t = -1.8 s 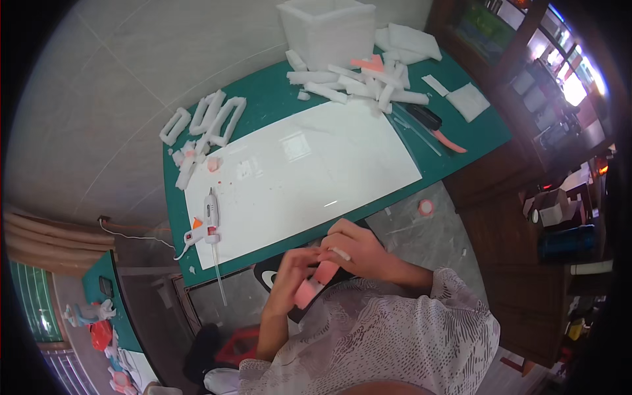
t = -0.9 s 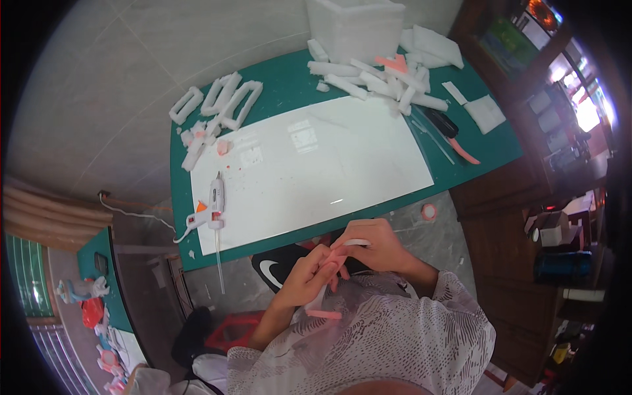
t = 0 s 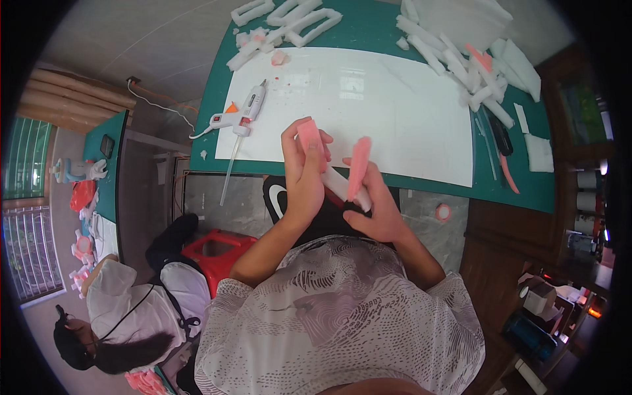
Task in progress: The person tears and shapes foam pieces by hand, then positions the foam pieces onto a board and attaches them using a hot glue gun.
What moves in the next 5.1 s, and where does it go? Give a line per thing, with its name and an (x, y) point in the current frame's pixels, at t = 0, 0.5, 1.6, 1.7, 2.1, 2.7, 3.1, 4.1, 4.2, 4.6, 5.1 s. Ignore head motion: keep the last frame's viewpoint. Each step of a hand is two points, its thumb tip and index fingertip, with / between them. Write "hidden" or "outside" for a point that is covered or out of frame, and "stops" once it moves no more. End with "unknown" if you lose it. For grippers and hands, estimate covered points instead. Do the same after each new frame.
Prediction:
pink and white foam piece: (336, 173) (322, 187) (383, 199) (385, 197) (505, 167) (383, 153) (495, 60) (479, 54) stops
small white foam scrap: hidden hidden hidden hidden (363, 255) (339, 171) (313, 193) (283, 119) (257, 61) hidden hidden
left hand: (313, 139)/(309, 121) (327, 182)/(338, 192) (364, 208)/(368, 203) (368, 216)/(374, 208) (361, 255)/(363, 254) (353, 171)/(354, 166) (328, 189)/(329, 189) (288, 106)/(290, 100) (258, 55)/(259, 49) (258, 31)/(267, 20) (307, 19)/(305, 16)
right hand: (345, 212)/(346, 171) (335, 215)/(338, 201) (366, 217)/(368, 208) (363, 218)/(364, 209) (472, 162)/(473, 156) (386, 178)/(391, 166) (500, 65)/(502, 67) (369, 182)/(375, 144) (379, 175)/(383, 144) (395, 187)/(398, 165) (411, 179)/(413, 160)

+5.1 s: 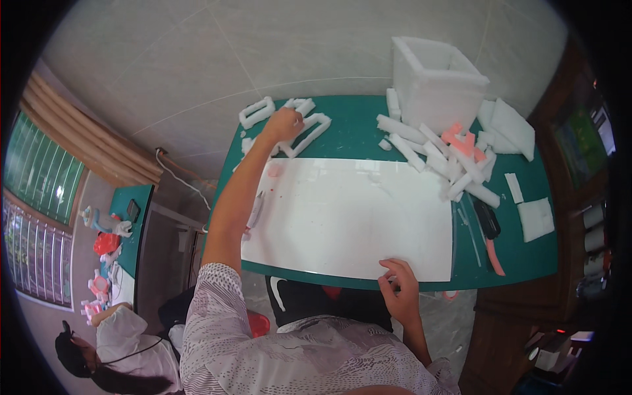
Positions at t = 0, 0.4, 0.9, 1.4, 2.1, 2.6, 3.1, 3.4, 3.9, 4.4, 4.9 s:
long white foam frame: (307, 134) (324, 123) (320, 309) (298, 328) (297, 334) (296, 342) (298, 321) (306, 319) (306, 333) (302, 343) (306, 328)
left hand: (301, 125)/(300, 121) (327, 121)/(323, 119) (286, 306)/(293, 300) (316, 311)/(307, 307) (232, 299)/(249, 310) (323, 334)/(336, 326) (316, 298)/(316, 299) (324, 298)/(328, 292) (295, 323)/(306, 326) (295, 349)/(295, 343) (307, 336)/(301, 329)
right hand: (383, 280)/(384, 263) (392, 285)/(394, 271) (335, 308)/(322, 294) (316, 313)/(316, 304) (358, 294)/(358, 290) (325, 335)/(328, 332) (324, 336)/(329, 324) (305, 338)/(303, 323) (318, 342)/(316, 331) (311, 360)/(317, 351) (317, 334)/(326, 324)

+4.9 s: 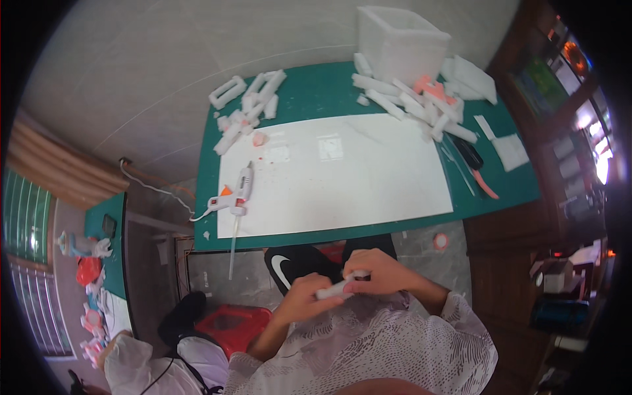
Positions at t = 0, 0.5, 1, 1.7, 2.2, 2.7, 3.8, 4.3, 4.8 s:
long white foam frame: (336, 288) (343, 290) (354, 296) (363, 301) (368, 260) (348, 268) (310, 258) (358, 249) (459, 104)
left hand: (337, 300)/(327, 294) (355, 304)/(342, 293) (361, 306)/(343, 300) (362, 300)/(338, 304) (334, 297)/(330, 278) (348, 289)/(341, 279) (316, 265)/(310, 261) (357, 259)/(351, 241) (363, 253)/(361, 224)
right hand: (349, 291)/(353, 279) (357, 303)/(359, 296) (373, 302)/(382, 292) (381, 308)/(390, 301) (382, 260)/(384, 258) (337, 227)/(346, 232) (247, 90)/(248, 81) (347, 287)/(331, 257) (446, 118)/(446, 110)

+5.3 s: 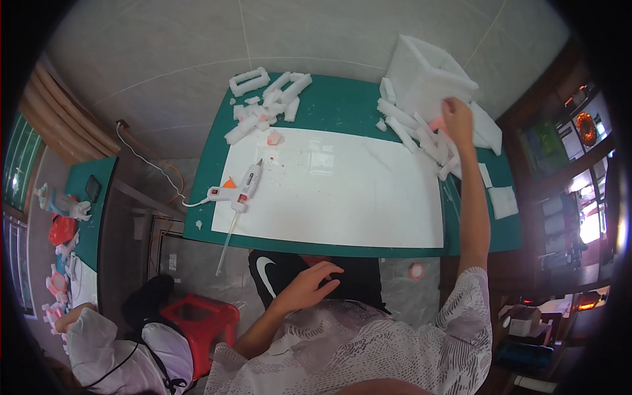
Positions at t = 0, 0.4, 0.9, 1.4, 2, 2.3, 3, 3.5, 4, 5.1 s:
white foam frame: (387, 90) (389, 90) (370, 63) (350, 236) (310, 299) (330, 307) (324, 280) (329, 287) (349, 275) (358, 270)
left hand: (338, 285)/(342, 271) (327, 287)/(330, 274) (318, 271)/(322, 261) (362, 272)/(374, 265) (327, 305)/(315, 290) (328, 316)/(326, 305) (292, 284)/(303, 279) (311, 287)/(303, 264) (314, 293)/(315, 278) (339, 297)/(333, 295)
right hand: (443, 104)/(444, 102) (389, 92)/(387, 88) (392, 75)/(384, 66) (378, 270)/(366, 252) (332, 310)/(330, 300) (338, 318)/(338, 309) (329, 300)/(328, 280) (344, 293)/(346, 285) (350, 282)/(347, 278) (360, 270)/(356, 266)

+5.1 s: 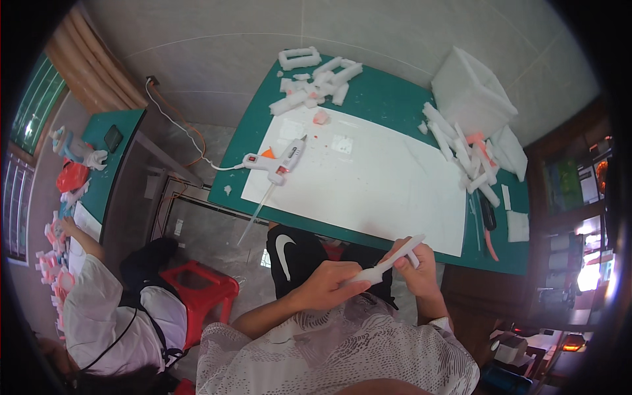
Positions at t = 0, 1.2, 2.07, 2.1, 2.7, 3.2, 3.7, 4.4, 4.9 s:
white foam frame: (390, 262) (390, 243) (378, 258) (378, 256) (369, 98) (380, 81) (487, 187) (492, 137) (485, 142)
small white foam scrap: hidden hidden hidden hidden (291, 271) (253, 246) (299, 66) hidden hidden
left hand: (367, 286)/(359, 283) (376, 256)/(371, 257) (366, 281)/(364, 273) (365, 282)/(363, 274) (294, 275)/(297, 273) (254, 249)/(260, 245) (305, 67)/(299, 55) (328, 63)/(326, 55) (342, 77)/(342, 65)
right hand: (394, 262)/(388, 258) (384, 247)/(385, 244) (371, 270)/(371, 262) (372, 270)/(372, 263) (364, 117)/(358, 107) (374, 82)/(373, 84) (488, 197)/(487, 184) (490, 137)/(494, 130) (496, 141)/(508, 125)

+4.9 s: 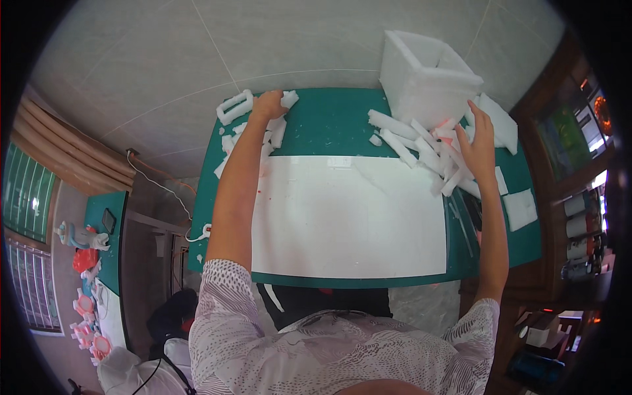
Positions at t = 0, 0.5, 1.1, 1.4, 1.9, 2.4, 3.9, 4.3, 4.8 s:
white foam frame: (282, 101) (311, 80) (336, 320) (320, 326) (331, 342) (339, 344) (310, 324) (325, 325) (322, 335)
left hand: (283, 109)/(281, 97) (304, 94)/(309, 80) (341, 339)/(327, 318) (317, 341)/(303, 328) (324, 355)/(317, 342) (328, 344)/(340, 325) (306, 325)/(314, 324) (319, 339)/(323, 335) (313, 351)/(316, 347)
right hand: (462, 127)/(471, 102) (449, 165)/(454, 139) (336, 312)/(328, 301) (326, 326)/(326, 320) (334, 347)/(337, 340) (356, 340)/(363, 338) (314, 333)/(315, 316) (327, 336)/(324, 324) (327, 346)/(323, 339)

